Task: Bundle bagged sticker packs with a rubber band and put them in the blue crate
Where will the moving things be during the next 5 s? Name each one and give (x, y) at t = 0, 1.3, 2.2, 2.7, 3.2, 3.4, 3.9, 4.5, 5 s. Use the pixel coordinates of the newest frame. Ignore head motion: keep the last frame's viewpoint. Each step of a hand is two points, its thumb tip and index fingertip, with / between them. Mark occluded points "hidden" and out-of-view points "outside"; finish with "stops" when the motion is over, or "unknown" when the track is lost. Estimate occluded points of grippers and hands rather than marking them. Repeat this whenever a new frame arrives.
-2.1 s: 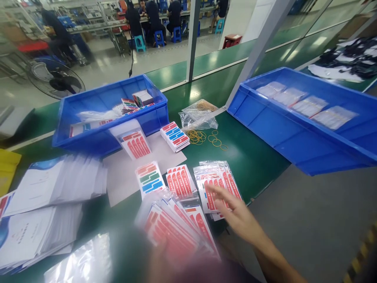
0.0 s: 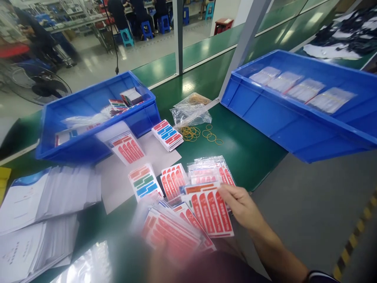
left hand: (162, 234)/(162, 220) (165, 234)/(163, 220) (170, 233)/(166, 219) unknown
right hand: (215, 188)/(221, 203) (215, 179)/(214, 176) (197, 213)/(201, 220) (207, 199)/(205, 186) (218, 180)/(215, 168) (197, 210)/(198, 214) (204, 200)/(199, 186) (202, 201)/(197, 187) (213, 187)/(210, 169)

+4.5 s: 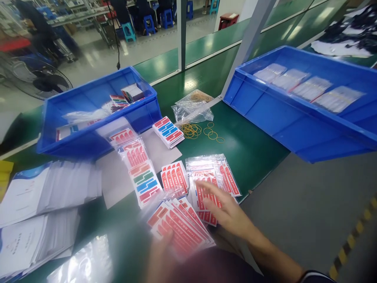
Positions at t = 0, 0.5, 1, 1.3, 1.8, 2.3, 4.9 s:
stack of bagged sticker packs: (178, 225) (179, 226) (176, 227) (180, 228) (180, 227) (199, 218) hidden
left hand: (170, 227)/(164, 212) (169, 227)/(163, 212) (168, 226)/(163, 212) (171, 226)/(165, 211) (170, 223)/(165, 209) (196, 220)/(184, 201) unknown
right hand: (202, 198)/(197, 184) (213, 185)/(210, 167) (213, 182)/(212, 164) (195, 205)/(185, 201) (195, 211)/(190, 206) (232, 174)/(237, 166) unknown

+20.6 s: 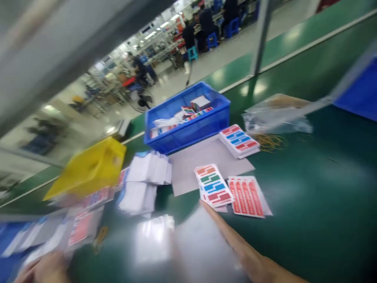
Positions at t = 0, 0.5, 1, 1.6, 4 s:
stack of bagged sticker packs: (203, 248) (234, 259) (265, 270) (260, 264) hidden

